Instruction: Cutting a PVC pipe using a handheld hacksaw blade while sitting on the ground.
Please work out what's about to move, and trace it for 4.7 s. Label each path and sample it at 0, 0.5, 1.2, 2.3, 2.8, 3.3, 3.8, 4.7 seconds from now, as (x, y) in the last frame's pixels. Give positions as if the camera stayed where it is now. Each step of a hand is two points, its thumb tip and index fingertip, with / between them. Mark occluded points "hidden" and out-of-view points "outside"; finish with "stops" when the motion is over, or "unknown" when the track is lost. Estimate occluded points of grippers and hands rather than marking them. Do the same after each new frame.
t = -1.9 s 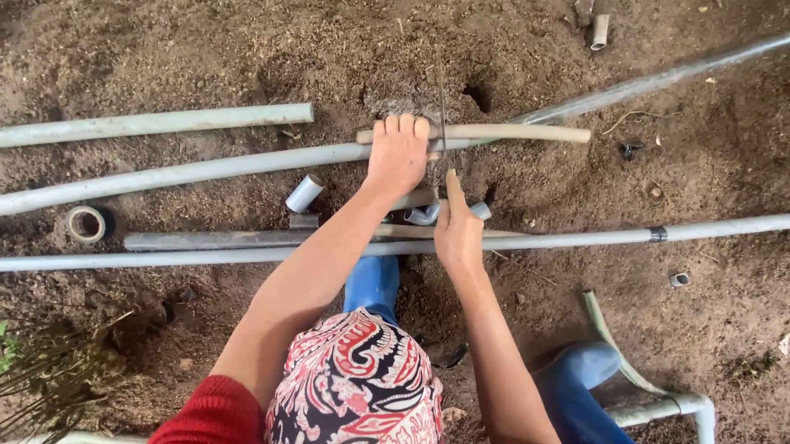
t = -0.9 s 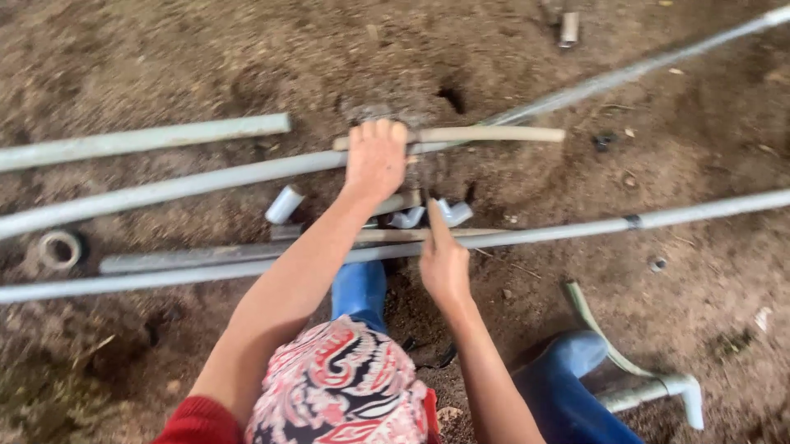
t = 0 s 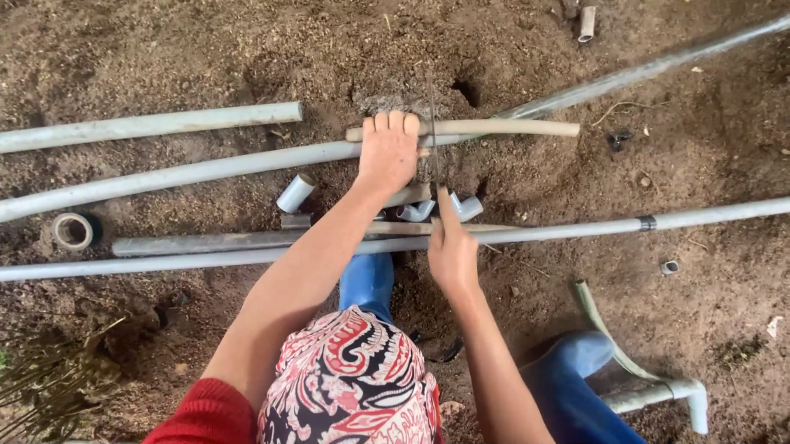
hacksaw blade: (433, 130) (434, 124) (436, 112) (434, 116) (433, 120) (433, 126) (434, 115) (432, 119)
right hand: (439, 221)/(443, 188) (440, 212)/(445, 179) (438, 201)/(446, 169) (437, 202)/(445, 172) (435, 208)/(443, 175) (440, 215)/(445, 183) (443, 203)/(445, 171) (436, 204)/(442, 172)

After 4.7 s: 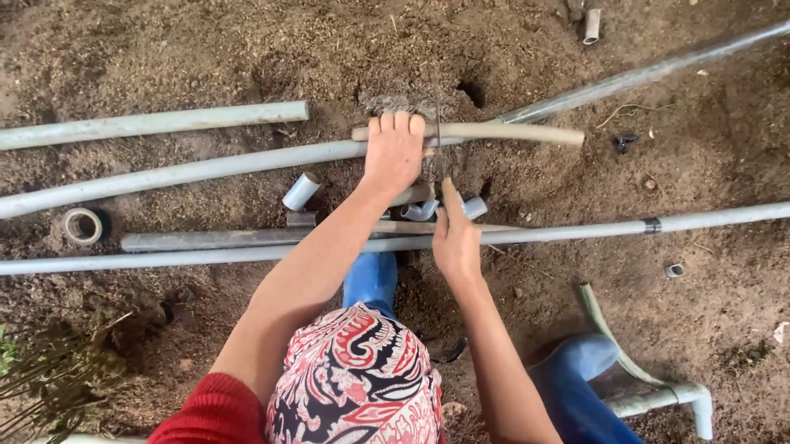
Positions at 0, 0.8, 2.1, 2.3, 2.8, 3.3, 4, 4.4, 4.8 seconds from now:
hacksaw blade: (438, 123) (441, 120) (440, 134) (439, 132) (441, 146) (441, 151) (440, 123) (441, 121) (441, 146)
right hand: (441, 209)/(448, 176) (447, 208)/(452, 177) (443, 224)/(449, 192) (441, 222)/(446, 188) (447, 239)/(450, 210) (447, 246)/(450, 216) (444, 214)/(449, 182) (445, 206)/(450, 174) (440, 238)/(446, 206)

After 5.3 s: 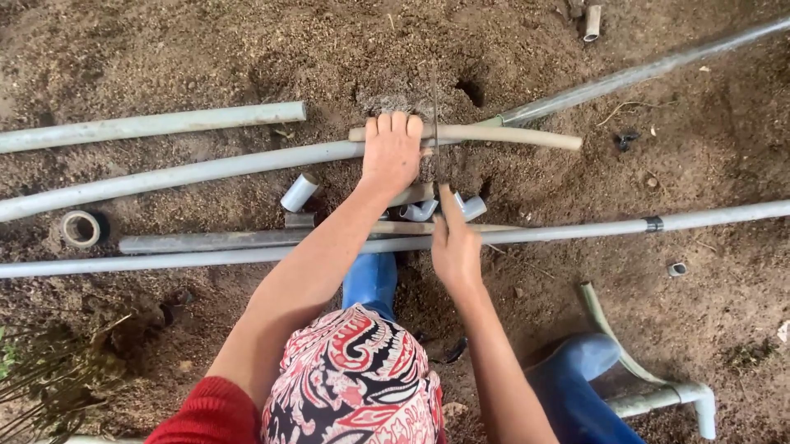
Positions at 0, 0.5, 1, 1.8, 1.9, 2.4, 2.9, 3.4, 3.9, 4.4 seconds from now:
hacksaw blade: (436, 128) (437, 136) (436, 138) (437, 143) (438, 121) (437, 109) (437, 113) (438, 131) (436, 137) (436, 150)
right hand: (440, 219)/(444, 184) (442, 231)/(448, 198) (441, 229)/(446, 199) (441, 237)/(445, 206) (444, 209)/(448, 178) (441, 195)/(447, 164) (441, 204)/(446, 171) (441, 227)/(447, 193) (445, 232)/(446, 203) (447, 245)/(449, 209)

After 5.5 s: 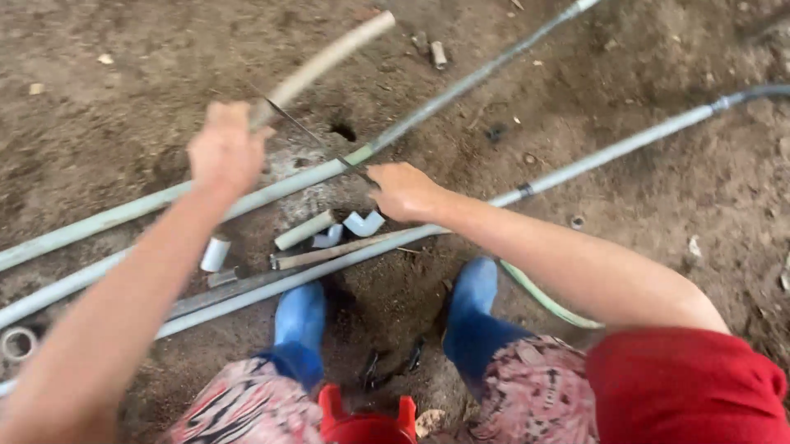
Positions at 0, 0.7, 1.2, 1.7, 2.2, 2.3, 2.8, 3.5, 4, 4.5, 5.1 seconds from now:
beige PVC pipe: (302, 76) (350, 85) (378, 120) (385, 135) (387, 116) (385, 112) (392, 112) (325, 67) (321, 66) (325, 76) (366, 131)
hacksaw blade: (315, 137) (334, 107) (348, 85) (330, 87) (399, 58) (397, 55) (397, 55) (327, 106) (328, 110) (329, 114) (340, 108)
left hand: (271, 136)/(246, 114) (317, 143)/(304, 128) (330, 159)/(325, 146) (339, 158)/(337, 150) (364, 133)/(362, 114) (370, 129)/(363, 111) (357, 122)/(351, 111) (300, 104)/(304, 111) (297, 102)/(298, 106) (307, 112)/(308, 117) (316, 146)/(309, 149)
right hand: (372, 191)/(371, 174) (400, 184)/(414, 188) (375, 134)/(371, 120) (370, 146)/(367, 130) (383, 112)/(377, 107) (379, 111)/(373, 110) (386, 110)/(383, 101) (383, 162)/(372, 140) (386, 166)/(375, 147) stops

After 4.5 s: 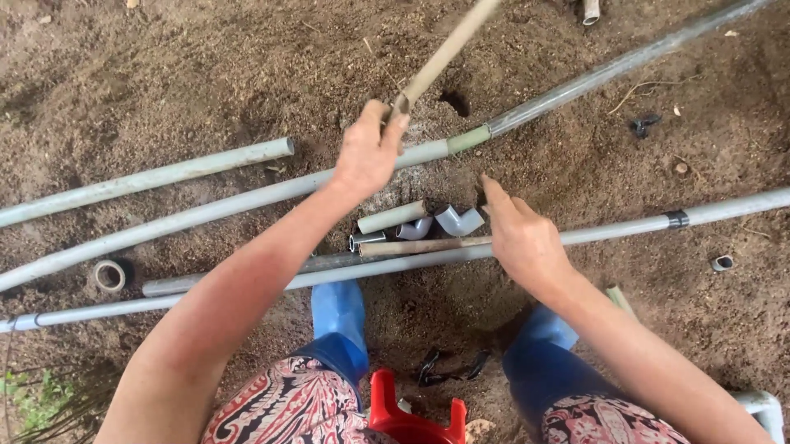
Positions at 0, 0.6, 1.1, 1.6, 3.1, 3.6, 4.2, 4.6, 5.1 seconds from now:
beige PVC pipe: (434, 67) (470, 141) (475, 120) (468, 115) (466, 115) (463, 114) stops
hacksaw blade: (430, 123) (447, 117) (430, 144) (432, 151) stops
left hand: (402, 117)/(401, 118) (403, 154)/(394, 152) (414, 163)/(401, 153) (411, 160)/(401, 156) (414, 157)/(403, 155) (413, 155)/(401, 153) stops
right hand: (492, 205)/(484, 177) (496, 210)/(486, 181) (484, 234)/(470, 192) (485, 230)/(468, 190) (483, 231)/(467, 196) stops

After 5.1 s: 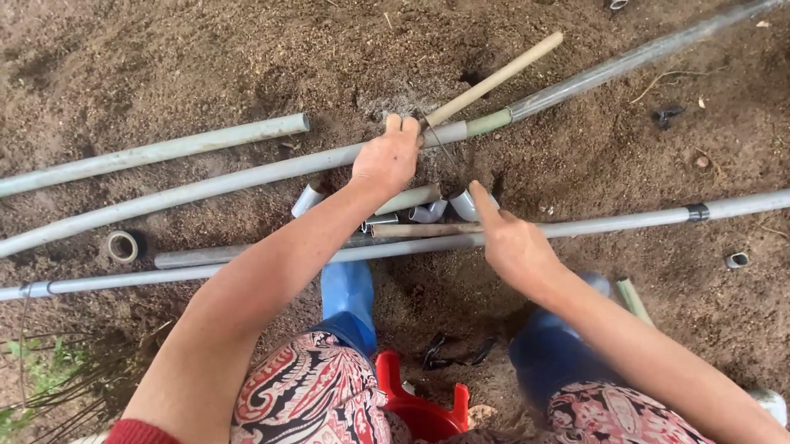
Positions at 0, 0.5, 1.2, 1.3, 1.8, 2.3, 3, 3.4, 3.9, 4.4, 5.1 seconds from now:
hacksaw blade: (436, 134) (432, 130) (424, 113) (418, 106) (417, 111) (422, 115) (429, 122) stops
right hand: (492, 221)/(476, 186) (489, 215)/(473, 177) (472, 187)/(453, 144) (461, 177)/(448, 141) (467, 182)/(448, 139) (471, 182)/(450, 140) (466, 194)/(449, 150) (470, 186)/(456, 149) (471, 194)/(456, 154) (468, 195)/(453, 154) (465, 185)/(456, 147)

